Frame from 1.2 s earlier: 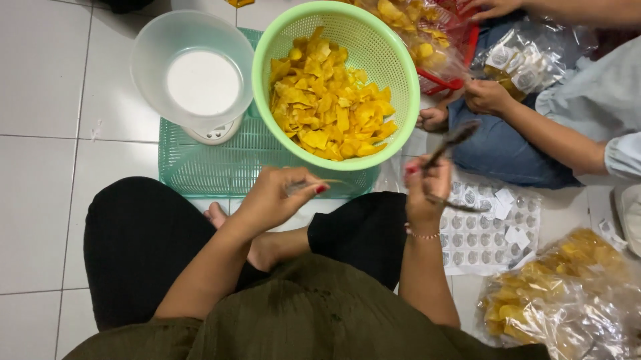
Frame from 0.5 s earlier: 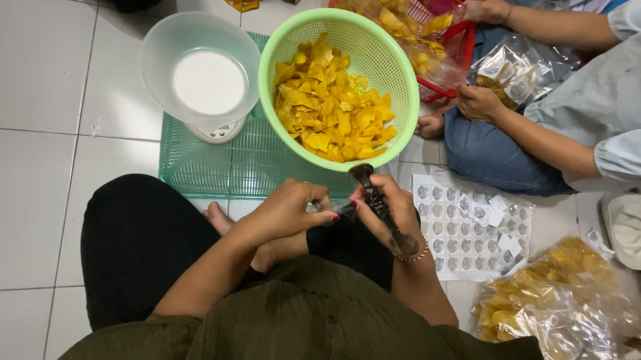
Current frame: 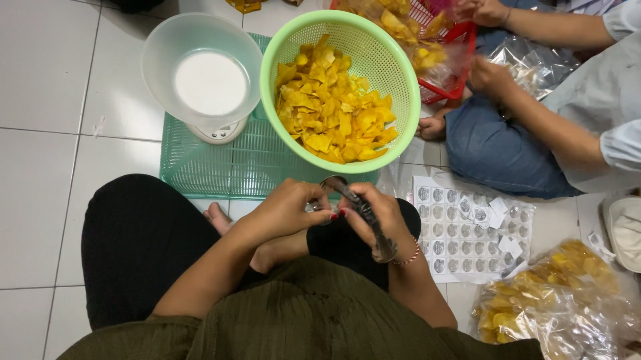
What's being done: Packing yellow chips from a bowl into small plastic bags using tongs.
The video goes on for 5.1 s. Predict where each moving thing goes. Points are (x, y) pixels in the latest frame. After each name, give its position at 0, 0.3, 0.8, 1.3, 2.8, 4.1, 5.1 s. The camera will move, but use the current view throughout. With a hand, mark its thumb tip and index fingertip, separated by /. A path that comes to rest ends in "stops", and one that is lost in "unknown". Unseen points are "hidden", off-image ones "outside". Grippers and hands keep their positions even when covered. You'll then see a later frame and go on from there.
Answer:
metal tongs: (366, 215) (385, 216) (386, 217) (353, 197) (353, 205) (347, 240) (360, 205)
small clear plastic bag: (332, 209) (338, 217) (339, 207) (333, 206) (335, 208) (225, 128) (251, 154)
left hand: (331, 217)/(324, 214) (331, 212)/(330, 213) (327, 205)/(325, 205) (330, 209)/(326, 208) (331, 206)/(337, 208) (290, 172)/(253, 111) (308, 193)/(271, 135)
right hand: (342, 211)/(345, 196) (353, 206)/(354, 193) (350, 214)/(354, 194) (338, 214)/(340, 193) (342, 223)/(338, 210) (313, 251)/(323, 228) (364, 222)/(339, 212)

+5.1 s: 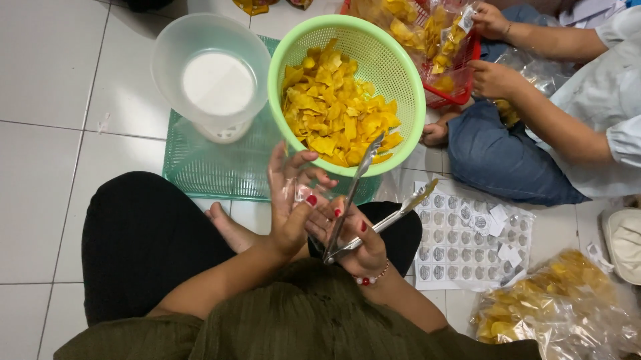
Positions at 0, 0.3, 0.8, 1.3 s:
small clear plastic bag: (258, 158) (248, 160) (244, 155) (259, 161)
left hand: (313, 198)/(278, 140) (312, 197)/(279, 142) (301, 186)/(265, 136) (311, 196)/(280, 144)
right hand: (368, 227)/(343, 217) (356, 236)/(343, 221) (348, 235)/(336, 223) (354, 229)/(340, 220)

